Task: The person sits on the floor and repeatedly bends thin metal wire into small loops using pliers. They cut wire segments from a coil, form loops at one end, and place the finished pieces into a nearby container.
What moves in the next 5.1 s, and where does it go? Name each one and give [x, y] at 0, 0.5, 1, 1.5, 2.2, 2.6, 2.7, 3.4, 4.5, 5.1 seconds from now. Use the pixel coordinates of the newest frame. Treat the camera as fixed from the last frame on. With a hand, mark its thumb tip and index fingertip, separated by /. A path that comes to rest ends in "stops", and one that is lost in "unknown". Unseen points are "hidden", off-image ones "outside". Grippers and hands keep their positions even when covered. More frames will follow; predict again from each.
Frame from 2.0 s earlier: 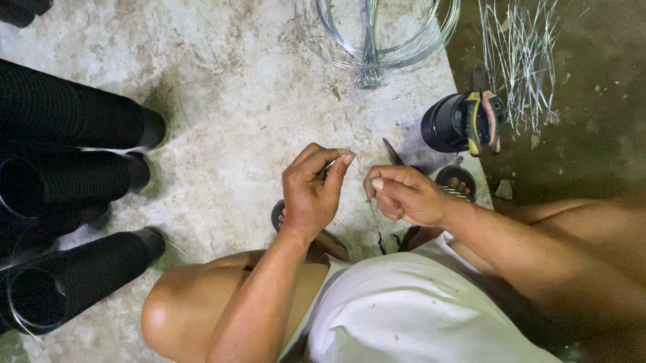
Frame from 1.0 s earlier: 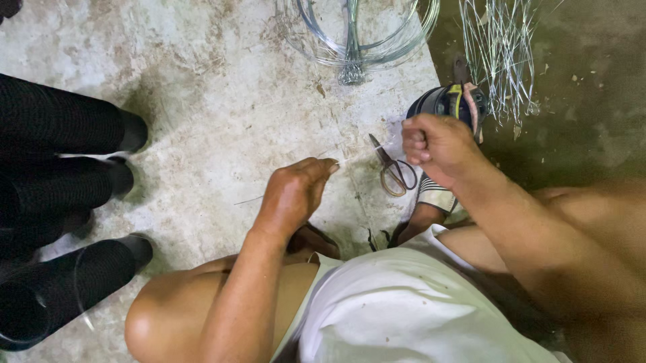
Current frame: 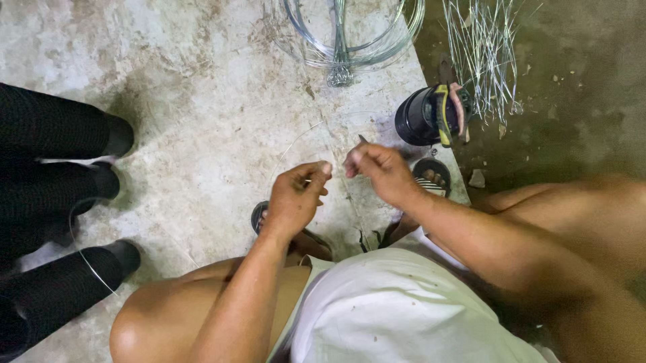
pliers with yellow and pink handles: [449, 98] [449, 98] [445, 87] [379, 109] [289, 168] [286, 167] [289, 166] [284, 169] [279, 147] [275, 179]
thin metal wire piece: [338, 164] [298, 144] [289, 135] [268, 128] [279, 131] [282, 132] [283, 132] [277, 126] [292, 113] [280, 120]
left hand: [327, 171]/[327, 169] [318, 161]/[324, 169] [317, 165]/[309, 155] [299, 160]/[292, 149] [303, 164]/[302, 153] [309, 167]/[315, 160] [310, 167]/[316, 160] [302, 163]/[302, 152] [274, 153]/[274, 144] [263, 151]/[260, 145]
right hand: [353, 154]/[347, 163] [366, 161]/[368, 145] [441, 129]/[471, 90] [400, 128]/[406, 120] [349, 171]/[335, 146] [347, 169]/[334, 149] [347, 168]/[335, 150] [337, 174]/[328, 153] [346, 152]/[340, 147] [337, 190]/[324, 175]

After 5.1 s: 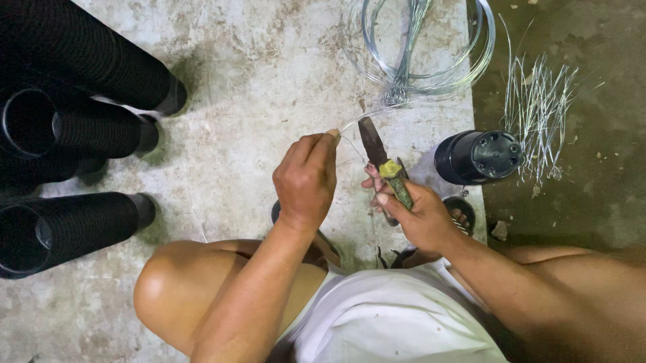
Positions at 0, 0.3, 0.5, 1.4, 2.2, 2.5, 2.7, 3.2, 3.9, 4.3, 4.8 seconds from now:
pliers with yellow and pink handles: [385, 167] [395, 169] [387, 184] [389, 182] [390, 180] [391, 180] stops
thin metal wire piece: [358, 118] [343, 110] [352, 113] [373, 125] [382, 111] [381, 114] stops
left hand: [333, 143]/[331, 136] [318, 130]/[317, 123] [326, 137]/[321, 127] [344, 150]/[342, 142] [350, 150]/[351, 151] [350, 149]/[352, 151] [348, 149]/[352, 153] [348, 151]/[354, 157] [347, 150]/[352, 158] [347, 151]/[354, 156] [353, 153]/[356, 156]
right hand: [381, 199]/[370, 181] [392, 199]/[383, 184] [388, 217]/[375, 194] [390, 213]/[378, 200] [391, 212]/[379, 199] [392, 211]/[380, 202] [391, 209]/[383, 201] [390, 211]/[377, 196] [386, 210]/[379, 194] [387, 208]/[382, 200] [388, 212]/[376, 191]

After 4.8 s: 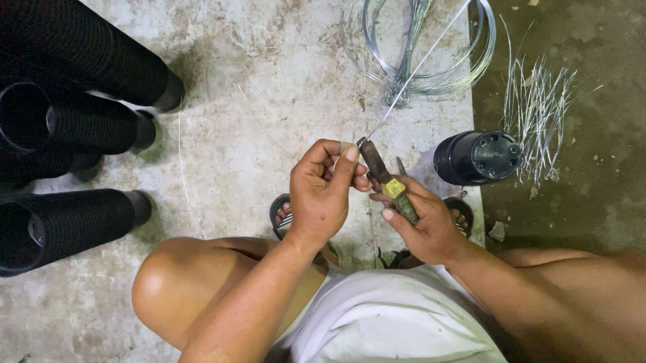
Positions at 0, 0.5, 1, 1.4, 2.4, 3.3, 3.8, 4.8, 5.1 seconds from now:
pliers with yellow and pink handles: [390, 185] [390, 186] [390, 185] [387, 182] [454, 161] [591, 107] [528, 123] [499, 149] [499, 149]
thin metal wire piece: [386, 116] [388, 118] [382, 123] [353, 110] [326, 72] [369, 170] [366, 166] [426, 148] [433, 160]
left hand: [353, 152]/[356, 155] [353, 154]/[357, 156] [348, 151]/[355, 154] [336, 144]/[354, 139] [320, 134]/[324, 134] [359, 196]/[354, 200] [355, 187]/[354, 191] [391, 180]/[389, 179] [393, 184]/[395, 184]
right hand: [388, 212]/[376, 191] [387, 208]/[385, 200] [389, 214]/[373, 197] [388, 214]/[375, 200] [461, 194]/[432, 189] [603, 135]/[560, 103] [511, 153]/[509, 146] [397, 187]/[390, 181] [408, 182]/[404, 179]

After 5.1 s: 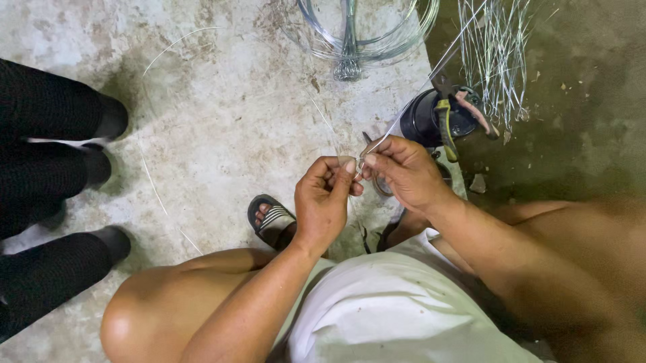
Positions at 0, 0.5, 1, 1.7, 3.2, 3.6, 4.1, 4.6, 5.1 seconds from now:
thin metal wire piece: hidden hidden hidden hidden hidden hidden [375, 6] [326, 166] [358, 166]
left hand: [352, 165]/[355, 165] [362, 171]/[362, 169] [361, 173]/[361, 172] [390, 189]/[385, 176] [342, 194]/[353, 174] [345, 193]/[355, 173] [370, 173]/[365, 149] [260, 124]/[269, 115] [282, 140]/[285, 124]
right hand: [370, 158]/[366, 157] [375, 163]/[369, 161] [373, 166]/[370, 167] [517, 72]/[515, 68] [376, 53]/[379, 55] [370, 63]/[369, 59] [376, 10]/[376, 0] [432, 157]/[435, 151] [491, 143]/[507, 117]

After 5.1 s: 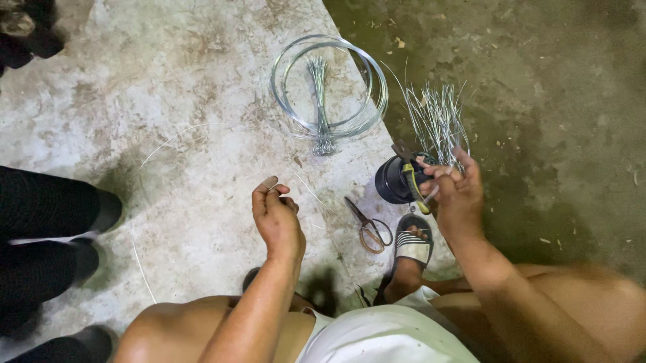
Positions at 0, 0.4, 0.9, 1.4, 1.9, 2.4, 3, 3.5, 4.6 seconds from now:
thin metal wire piece: [338, 202] [339, 184] [320, 174] [323, 167] [355, 195] [355, 194] [326, 228] [325, 217] [331, 214]
left hand: [272, 185]/[273, 173] [293, 182]/[297, 167] [295, 174]/[308, 172] [319, 183]/[321, 173] [351, 202]/[354, 188] [353, 205]/[358, 199] [319, 179]/[333, 179] [303, 176]/[316, 177] [238, 188]/[252, 194]
right hand: [440, 171]/[448, 152] [393, 193]/[380, 176] [378, 201]/[368, 178] [343, 233]/[337, 217] [361, 194]/[365, 174] [362, 195]/[364, 185] [336, 242]/[330, 231] [353, 228]/[352, 224] [409, 219]/[418, 210]

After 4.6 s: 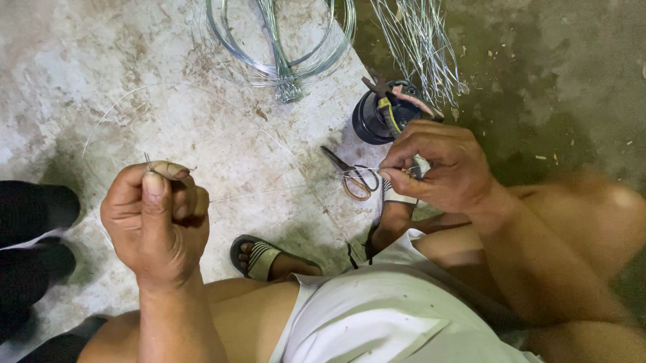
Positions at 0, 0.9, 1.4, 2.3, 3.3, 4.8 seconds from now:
thin metal wire piece: [283, 190] [240, 133] [212, 151] [213, 145] [196, 144] [316, 156]
left hand: [152, 182]/[179, 183] [331, 182]/[322, 165] [330, 177]/[334, 174] [329, 177]/[328, 178] [332, 186]/[330, 187] [338, 185]/[338, 197]
right hand: [383, 175]/[391, 164] [348, 169]/[350, 170] [344, 179]/[342, 178] [346, 177]/[344, 178] [356, 179]/[352, 186] [347, 189]/[347, 184]

